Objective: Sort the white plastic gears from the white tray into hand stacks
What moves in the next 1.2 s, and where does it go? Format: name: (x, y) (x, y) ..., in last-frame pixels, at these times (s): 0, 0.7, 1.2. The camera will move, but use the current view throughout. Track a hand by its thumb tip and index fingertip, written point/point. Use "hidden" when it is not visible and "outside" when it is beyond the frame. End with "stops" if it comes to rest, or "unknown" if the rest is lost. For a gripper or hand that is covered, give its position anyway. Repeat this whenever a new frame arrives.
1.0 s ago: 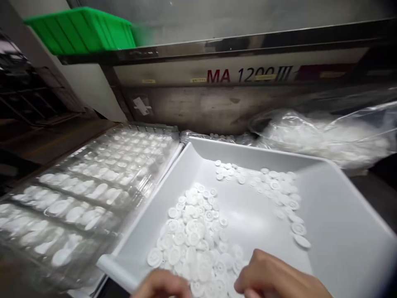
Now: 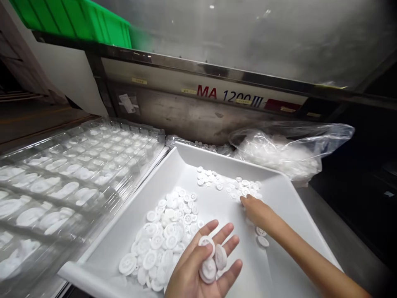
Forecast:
small bunch of white plastic gears: (211, 258) (214, 268) (212, 269)
white plastic gear: hidden (242, 200) (228, 238)
left hand: (211, 241)/(211, 225) (196, 235)/(215, 224) (198, 231)/(221, 220)
right hand: (240, 214)/(243, 208) (237, 202)/(240, 199) (237, 245)/(225, 228)

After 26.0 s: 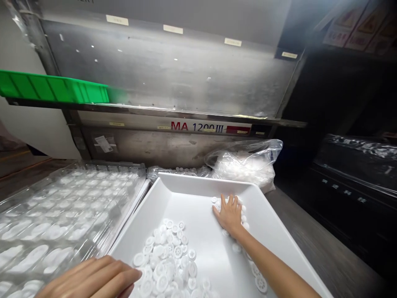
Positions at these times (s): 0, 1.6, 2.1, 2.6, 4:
large handful of white plastic gears: (228, 207) (236, 226) outside (202, 293) (205, 292)
right hand: (217, 206)/(222, 196) (224, 212)/(222, 223) outside/(178, 282) (206, 288)/(197, 272) unknown

